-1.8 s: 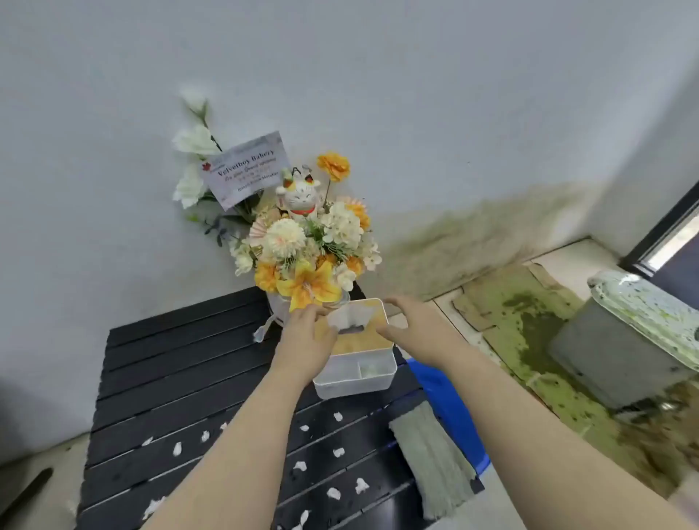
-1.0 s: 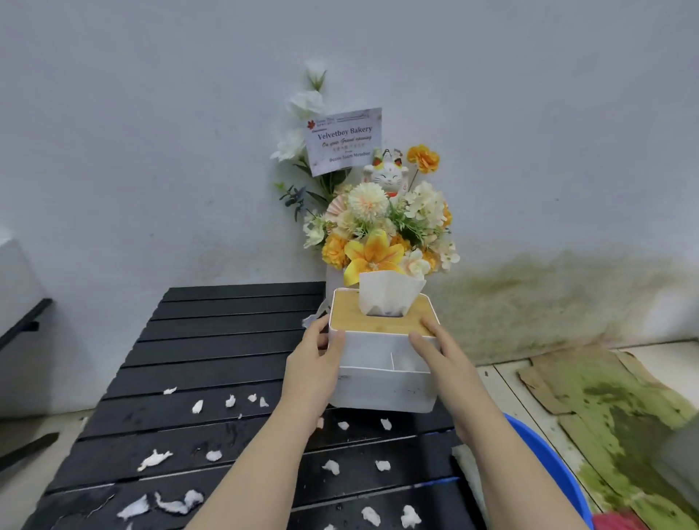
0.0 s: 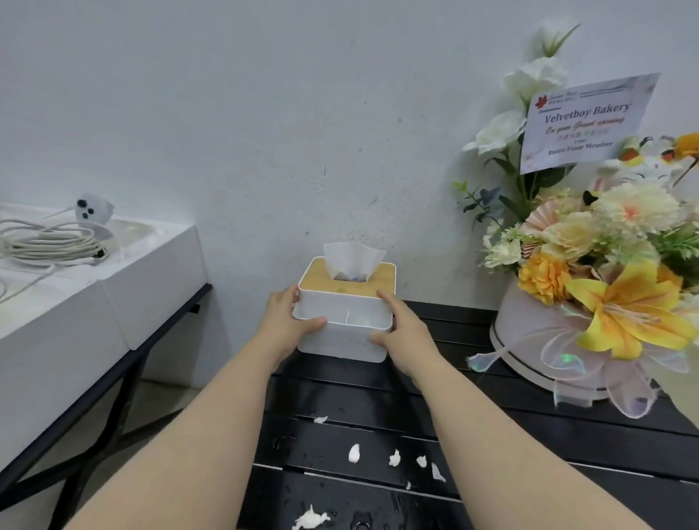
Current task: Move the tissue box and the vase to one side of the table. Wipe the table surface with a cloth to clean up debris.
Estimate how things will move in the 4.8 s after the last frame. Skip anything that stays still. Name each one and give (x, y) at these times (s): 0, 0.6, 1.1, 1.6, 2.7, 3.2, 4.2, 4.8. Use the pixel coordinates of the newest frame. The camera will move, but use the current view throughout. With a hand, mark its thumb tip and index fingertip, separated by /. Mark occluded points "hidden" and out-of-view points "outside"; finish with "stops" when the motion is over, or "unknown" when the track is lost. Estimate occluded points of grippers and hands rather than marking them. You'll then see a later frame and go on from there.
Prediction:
pink vase of flowers: (601, 273) (601, 273) (592, 274) (492, 261) stops
white paper scraps: (377, 470) (377, 470) (377, 470) (377, 470) (377, 470) (377, 470) (490, 510) (506, 509)
left hand: (325, 317)/(306, 284) (522, 332)/(502, 304) (551, 305)/(521, 289) (452, 295)/(432, 288) outside outside outside outside
right hand: (372, 332)/(377, 287) (631, 381)/(625, 399) (650, 322)/(626, 322) (536, 303)/(527, 298) outside outside outside outside

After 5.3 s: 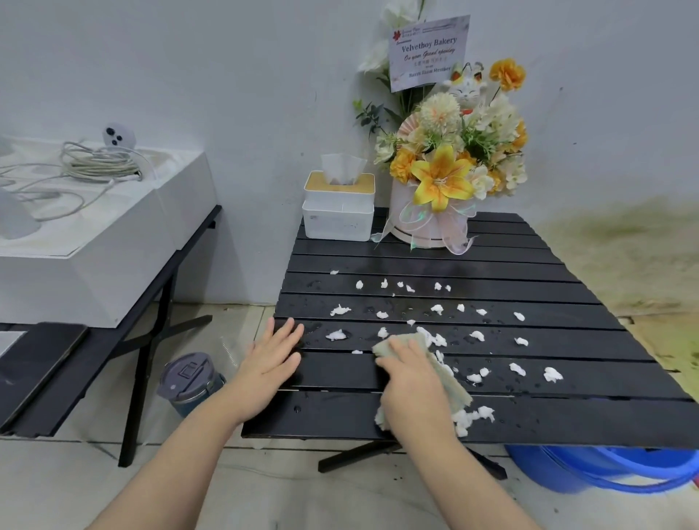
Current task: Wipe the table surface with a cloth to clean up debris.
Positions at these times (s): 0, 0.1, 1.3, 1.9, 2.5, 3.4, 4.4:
gray-green cloth: (421, 380) (418, 367) (414, 346) (387, 367) (382, 361) (442, 349) (357, 292)
white paper scraps: (453, 344) (455, 344) (457, 340) (452, 343) (454, 347) (472, 337) (475, 353)
left hand: (300, 348)/(303, 319) (284, 319)/(290, 292) (308, 329)/(306, 303) (309, 351)/(312, 323) (308, 347)/(309, 321) (309, 319)/(306, 295) (307, 291)/(303, 272)
right hand: (393, 386)/(375, 364) (408, 351)/(388, 321) (395, 335)/(373, 307) (372, 341)/(355, 338) (340, 357)/(331, 344) (422, 339)/(407, 311) (343, 291)/(341, 270)

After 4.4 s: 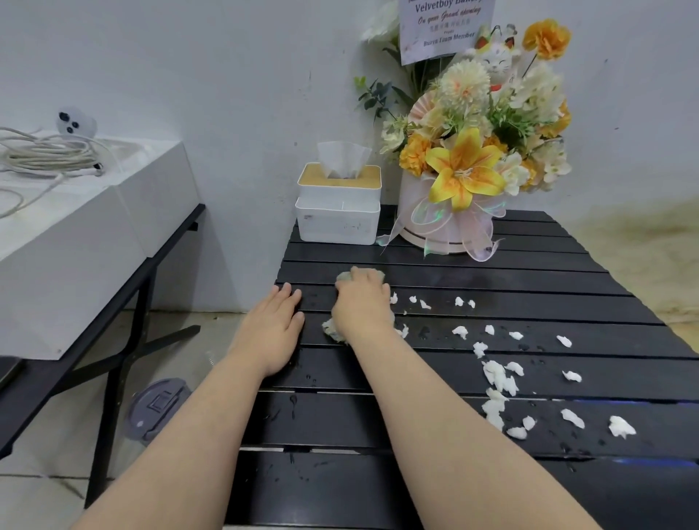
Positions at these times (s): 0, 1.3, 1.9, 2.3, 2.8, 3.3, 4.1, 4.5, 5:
gray-green cloth: (360, 308) (417, 379) (424, 394) (488, 412) (582, 425) (575, 433) (531, 347) (479, 349) (578, 331)
white paper scraps: (500, 377) (501, 378) (533, 385) (575, 394) (598, 370) (602, 371) (598, 376) (600, 373) (625, 373)
left hand: (299, 309)/(295, 284) (353, 396)/(342, 357) (350, 397)/(344, 354) (360, 418)/(351, 373) (371, 443)/(356, 391) (370, 438)/(357, 391) (406, 330)/(397, 300) stops
right hand: (343, 308)/(340, 281) (396, 382)/(373, 338) (397, 390)/(374, 351) (470, 384)/(436, 340) (571, 404)/(535, 366) (553, 411)/(519, 385) (523, 336)/(507, 309) (440, 329)/(432, 299) (590, 314)/(569, 286)

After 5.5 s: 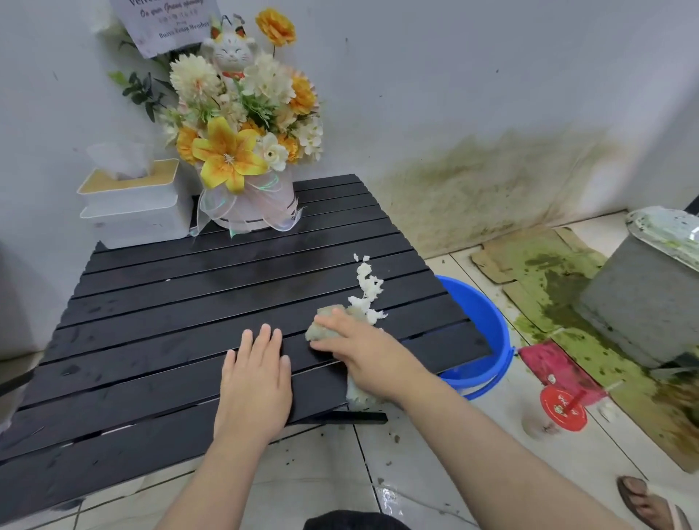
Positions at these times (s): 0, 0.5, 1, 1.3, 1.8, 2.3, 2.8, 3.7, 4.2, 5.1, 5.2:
gray-green cloth: (347, 350) (355, 339) (334, 298) (345, 288) (338, 281) (370, 270) (403, 326) (400, 312) (437, 282) (423, 268) (434, 265)
white paper scraps: (367, 291) (390, 281) (391, 275) (393, 280) (403, 280) (418, 263) (423, 270) (418, 249) (415, 242) hidden hidden
left hand: (282, 352)/(274, 327) (281, 351)/(273, 319) (263, 288)/(256, 269) (265, 289)/(258, 267) (265, 288)/(258, 266) (264, 288)/(260, 269) (330, 310)/(319, 284) (327, 283)/(321, 263) (330, 284)/(324, 263) (315, 272)/(308, 252) (315, 271)/(309, 251)
right hand: (339, 343)/(314, 335) (329, 357)/(315, 340) (325, 276)/(308, 262) (322, 274)/(314, 262) (309, 271)/(305, 260) (366, 267)/(356, 246) (405, 323)/(380, 300) (370, 308)/(354, 293) (444, 259)/(428, 235) (432, 248)/(422, 230) (443, 240)/(433, 219)

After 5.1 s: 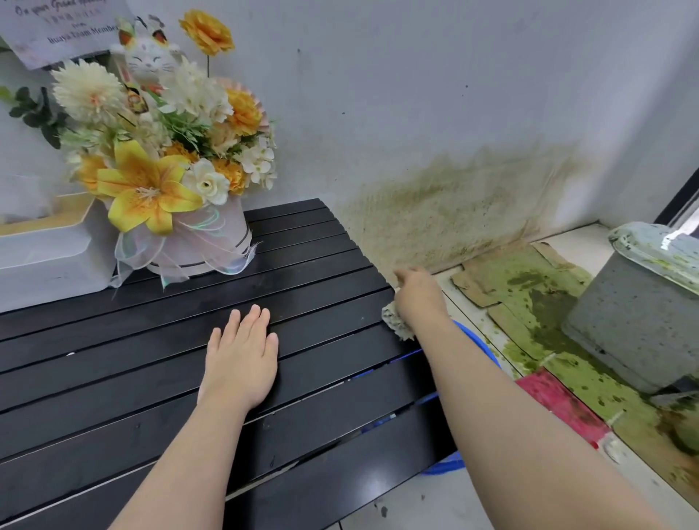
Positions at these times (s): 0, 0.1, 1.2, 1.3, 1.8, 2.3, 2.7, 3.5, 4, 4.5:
gray-green cloth: (402, 311) (415, 309) (394, 400) (389, 396) (398, 381) (319, 419) (238, 458) (202, 464) outside outside
left hand: (267, 329)/(260, 302) (268, 328)/(261, 301) (207, 507)/(211, 423) (198, 517)/(207, 422) (213, 482)/(213, 422) outside outside outside outside outside
right hand: (411, 288)/(398, 266) (424, 279)/(411, 253) (365, 377)/(372, 335) (352, 377)/(368, 334) (363, 372)/(382, 336) (283, 416)/(299, 388) (221, 451)/(222, 399) (152, 470)/(187, 414) outside outside

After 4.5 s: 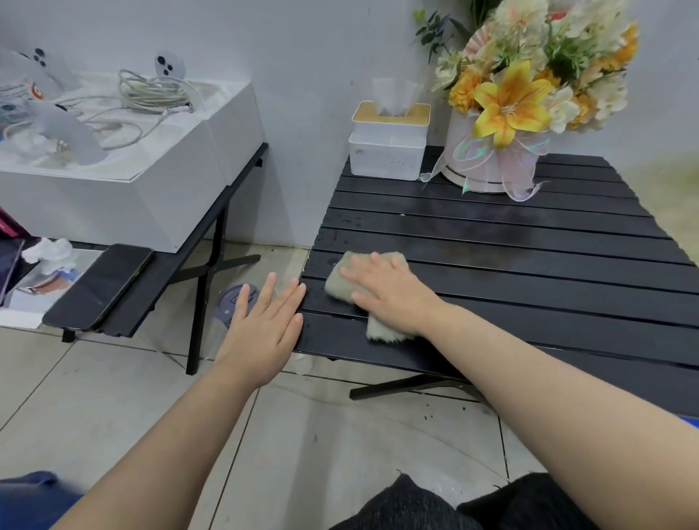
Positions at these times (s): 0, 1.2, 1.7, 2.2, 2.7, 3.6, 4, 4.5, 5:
gray-green cloth: (371, 293) (387, 243) (425, 219) (471, 227) (511, 230) (612, 271) (585, 287) (641, 284) (656, 329)
left hand: (294, 315)/(301, 279) (338, 251)/(341, 229) (344, 247)/(345, 225) (398, 245)/(396, 224) (398, 245)/(396, 224) (478, 256)/(473, 232) (478, 256)/(474, 232) (541, 268)/(535, 242) (541, 266)/(535, 242)
right hand: (355, 294)/(343, 269) (375, 241)/(364, 218) (416, 212)/(411, 197) (465, 216)/(460, 198) (505, 217)/(504, 204) (603, 261)/(583, 239) (586, 290)/(560, 265) (636, 282)/(615, 254) (649, 336)/(618, 307)

